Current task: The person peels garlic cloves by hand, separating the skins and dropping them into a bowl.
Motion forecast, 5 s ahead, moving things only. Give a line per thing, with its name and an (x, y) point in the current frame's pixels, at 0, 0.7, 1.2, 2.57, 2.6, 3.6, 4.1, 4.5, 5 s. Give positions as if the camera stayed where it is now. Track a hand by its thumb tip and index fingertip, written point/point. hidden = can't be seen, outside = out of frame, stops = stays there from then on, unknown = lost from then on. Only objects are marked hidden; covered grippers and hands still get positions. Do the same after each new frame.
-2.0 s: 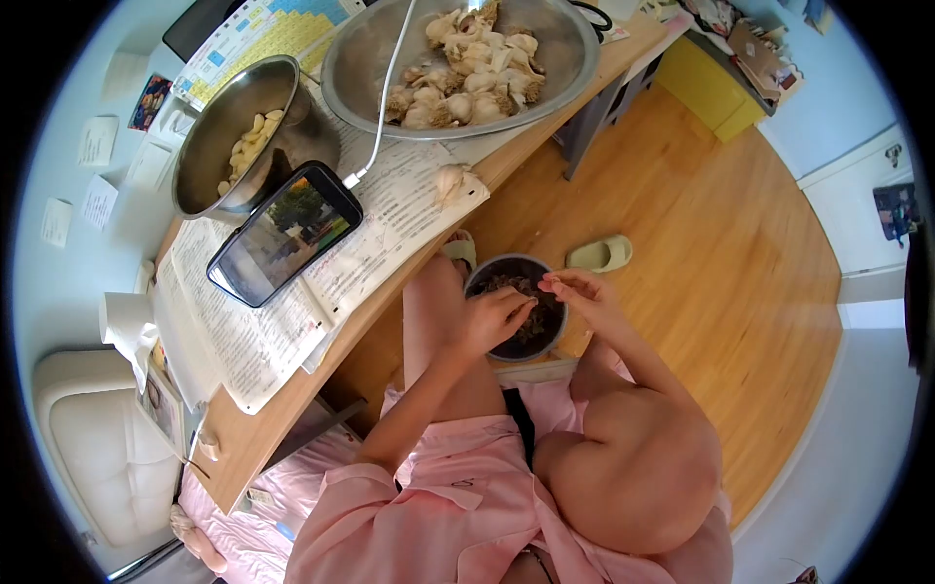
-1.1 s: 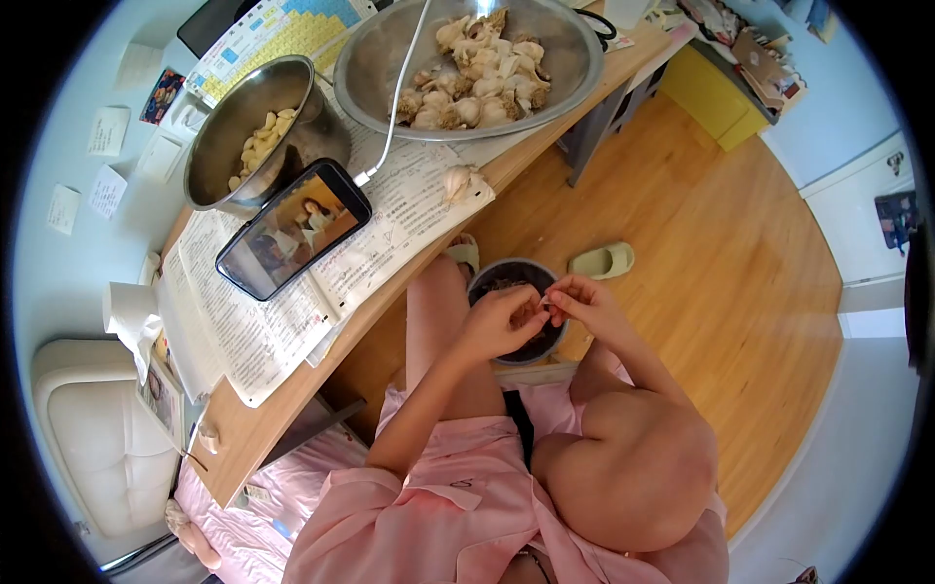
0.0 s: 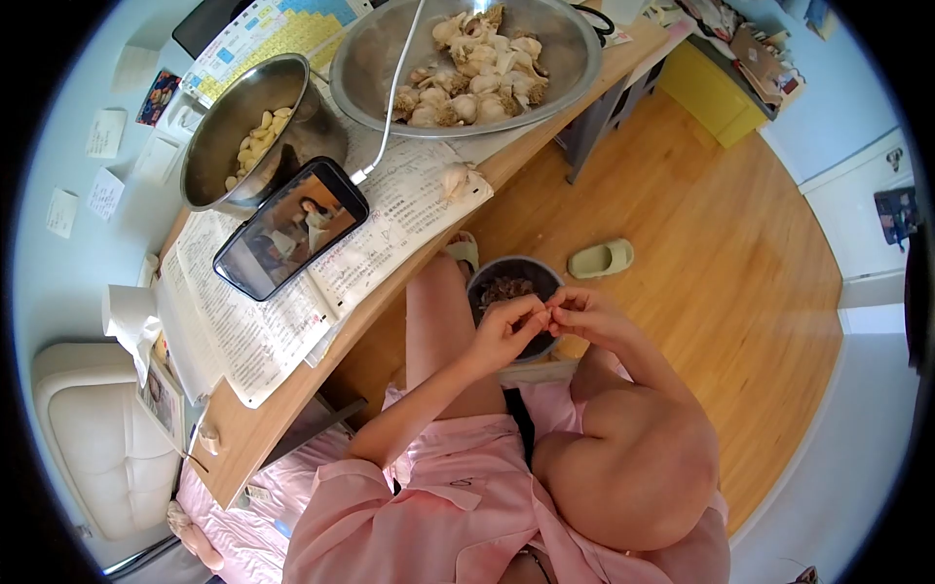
small garlic clove: (549, 310) (537, 304) (551, 311) (571, 303) (572, 305) (555, 346) (566, 316) (580, 289) (567, 306)
left hand: (546, 318)/(544, 325) (536, 311)/(531, 316) (545, 317)/(539, 318) (520, 314)/(511, 313) (520, 315)/(511, 313) (546, 348)/(541, 354) (543, 312)/(541, 318) (542, 314)/(536, 316) (518, 306)/(524, 303)
right hand: (558, 307)/(551, 311) (544, 316)/(548, 306) (551, 316)/(556, 315) (574, 310)/(570, 300) (574, 313)/(571, 302) (568, 351)/(561, 343) (576, 318)/(565, 311) (589, 294)/(575, 284) (571, 315)/(562, 296)

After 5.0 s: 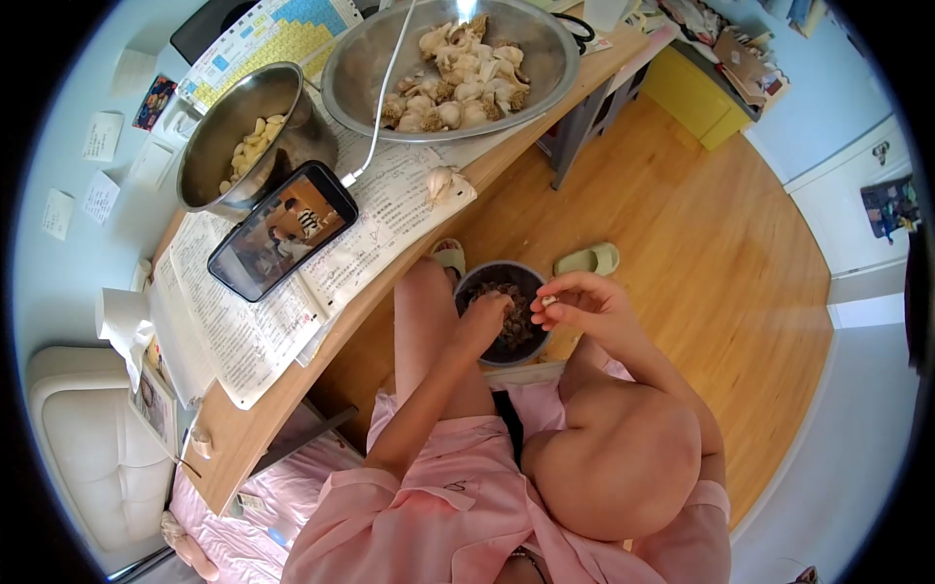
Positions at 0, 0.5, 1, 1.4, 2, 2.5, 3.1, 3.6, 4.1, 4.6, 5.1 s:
small garlic clove: (549, 301) (544, 306) (541, 312) (538, 312) (544, 292) (555, 282) (556, 305) (552, 299) (544, 290) (550, 296) (552, 302)
left hand: (504, 308)/(510, 305) (521, 300)/(521, 282) (524, 316)/(528, 305) (523, 317)/(529, 307) (528, 314)/(531, 306) (511, 311)/(510, 304) (538, 320)/(537, 311) (536, 311)/(530, 311) (524, 299)/(525, 286) (539, 305)/(537, 296) (540, 309)/(538, 302)
right hand: (554, 309)/(544, 292) (548, 323)/(548, 299) (551, 321)/(550, 308) (546, 317)/(536, 308) (556, 287)/(545, 283) (566, 283)/(549, 269) (552, 317)/(558, 295) (555, 306)/(561, 289) (556, 297)/(544, 276) (554, 303)/(550, 282) (556, 312)/(555, 295)

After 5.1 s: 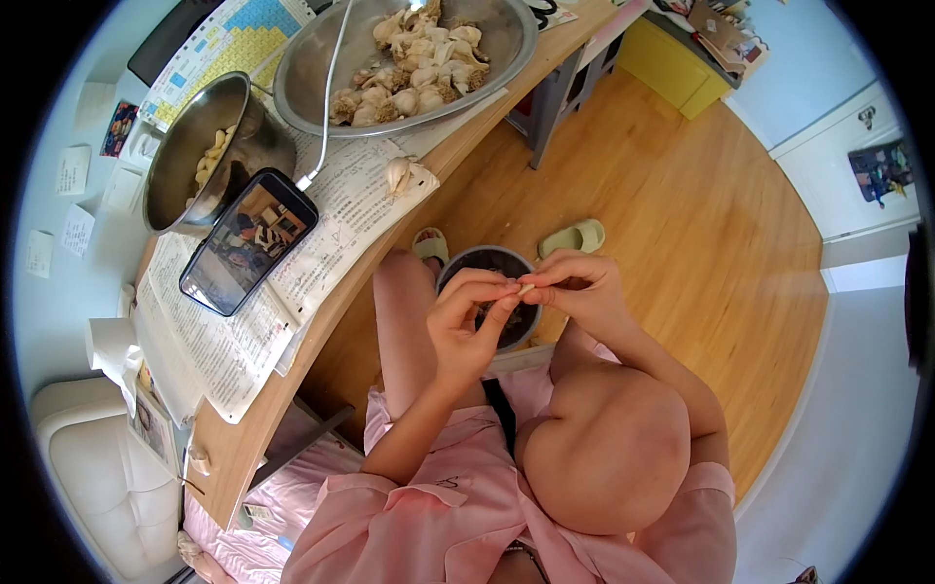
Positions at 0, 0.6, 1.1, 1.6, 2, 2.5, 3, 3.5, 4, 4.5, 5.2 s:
small garlic clove: (526, 289) (522, 281) (526, 280) (515, 293) (456, 299) hidden hidden hidden hidden hidden hidden
partial garlic bulb: (399, 174) (399, 174) (399, 174) (399, 174) (399, 174) (399, 174) (516, 252) (514, 280) (513, 286) (483, 284) (504, 274)
left hand: (514, 297)/(511, 290) (501, 284)/(498, 277) (490, 287)/(492, 277) (509, 304)/(513, 285) (451, 309)/(443, 290) (374, 191)/(357, 177) (503, 269)/(509, 221) (509, 293)/(506, 258) (510, 298)/(511, 264) (475, 281)/(485, 259) (506, 287)/(502, 269)
right hand: (532, 299)/(529, 281) (529, 293)/(518, 265) (531, 295)/(529, 245) (525, 309)/(522, 246) (518, 319)/(509, 275) (526, 302)/(519, 281) (520, 254)/(497, 234) (521, 279)/(502, 274) (522, 295)/(501, 278) (515, 301)/(506, 274) (523, 289)/(511, 260)

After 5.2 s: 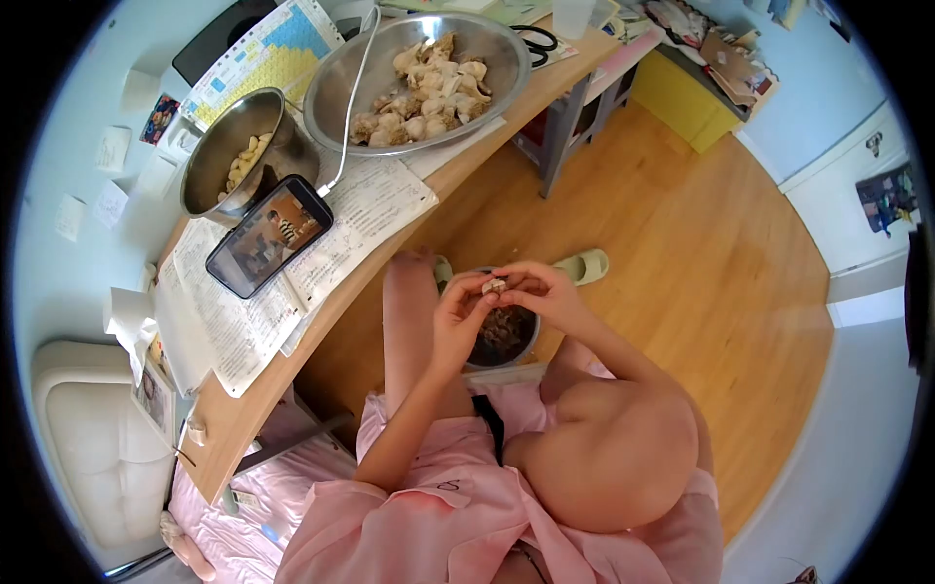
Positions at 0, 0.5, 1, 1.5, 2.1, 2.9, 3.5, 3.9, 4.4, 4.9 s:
partial garlic bulb: (494, 286) (480, 289) (391, 170) stops
plump garlic clove: hidden (491, 287) (495, 279) (492, 280) (485, 282) (480, 284) (479, 330) hidden hidden hidden
left hand: (492, 296)/(490, 279) (486, 294)/(483, 279) (390, 207)/(386, 184) (475, 281)/(472, 262) (472, 296)/(470, 284) (475, 291)/(468, 288) (450, 283)/(460, 289) (478, 310)/(488, 316) (487, 309)/(495, 316) (487, 309)/(495, 317)
right hand: (507, 299)/(499, 272) (501, 296)/(502, 284) (500, 286)/(500, 268) (502, 288)/(501, 273) (497, 296)/(479, 266) (489, 279)/(481, 277) (491, 332)/(477, 315) (458, 422)/(430, 430) (464, 439)/(477, 439) (480, 461)/(463, 437)

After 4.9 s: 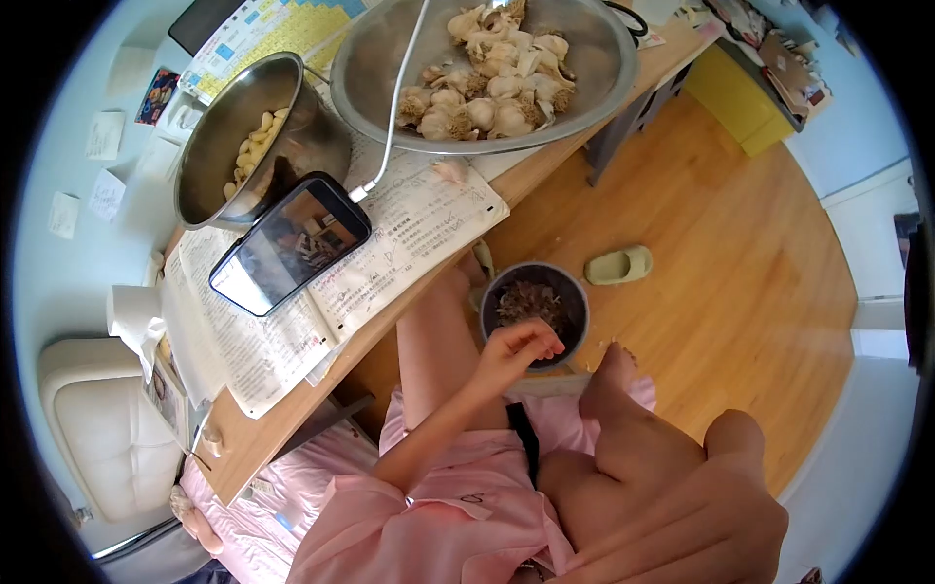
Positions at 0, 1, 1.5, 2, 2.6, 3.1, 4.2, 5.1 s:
plump garlic clove: hidden hidden hidden hidden (554, 348) (575, 317) (562, 317) (560, 320)
left hand: (548, 339)/(555, 347) (548, 337)/(557, 346) (544, 334)/(552, 343) (542, 335)/(550, 344) (534, 357)/(541, 338) (534, 340)/(537, 332) (556, 325)/(548, 325) (556, 330)/(554, 332)
right hand: outside (763, 461)/(728, 532) (744, 525)/(709, 559) (775, 541)/(729, 563) (561, 357)/(553, 346) (581, 317)/(571, 319) (572, 308)/(560, 312) (565, 322)/(547, 310)

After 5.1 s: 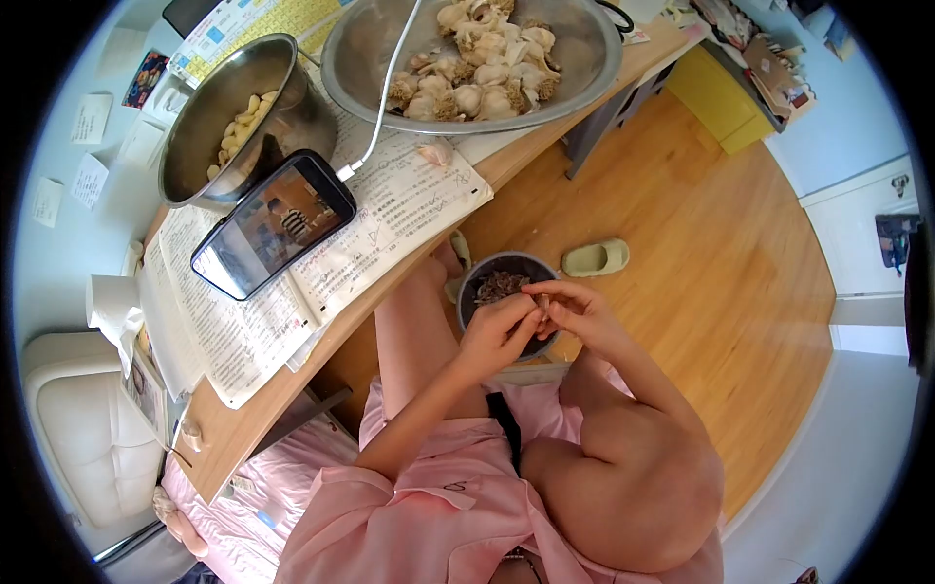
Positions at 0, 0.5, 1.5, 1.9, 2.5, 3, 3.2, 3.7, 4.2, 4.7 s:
plump garlic clove: (542, 304) (547, 307) (550, 300) (545, 294) (539, 299) (537, 303) (538, 307) (538, 313) (537, 314) (558, 292)
left hand: (538, 313)/(536, 316) (540, 316)/(533, 313) (516, 317)/(514, 314) (522, 297)/(526, 290) (525, 304)/(526, 294) (521, 305)/(521, 302) (520, 310)/(522, 307) (514, 295)/(511, 290) (497, 278)/(494, 276) (511, 289)/(511, 288)
right hand: (547, 305)/(529, 293) (549, 303)/(532, 287) (557, 288)/(541, 279) (552, 294)/(544, 281) (546, 304)/(544, 286) (547, 304)/(542, 291) (549, 302)/(540, 292) (546, 308)/(535, 295) (543, 309)/(531, 291) (572, 288)/(550, 278)

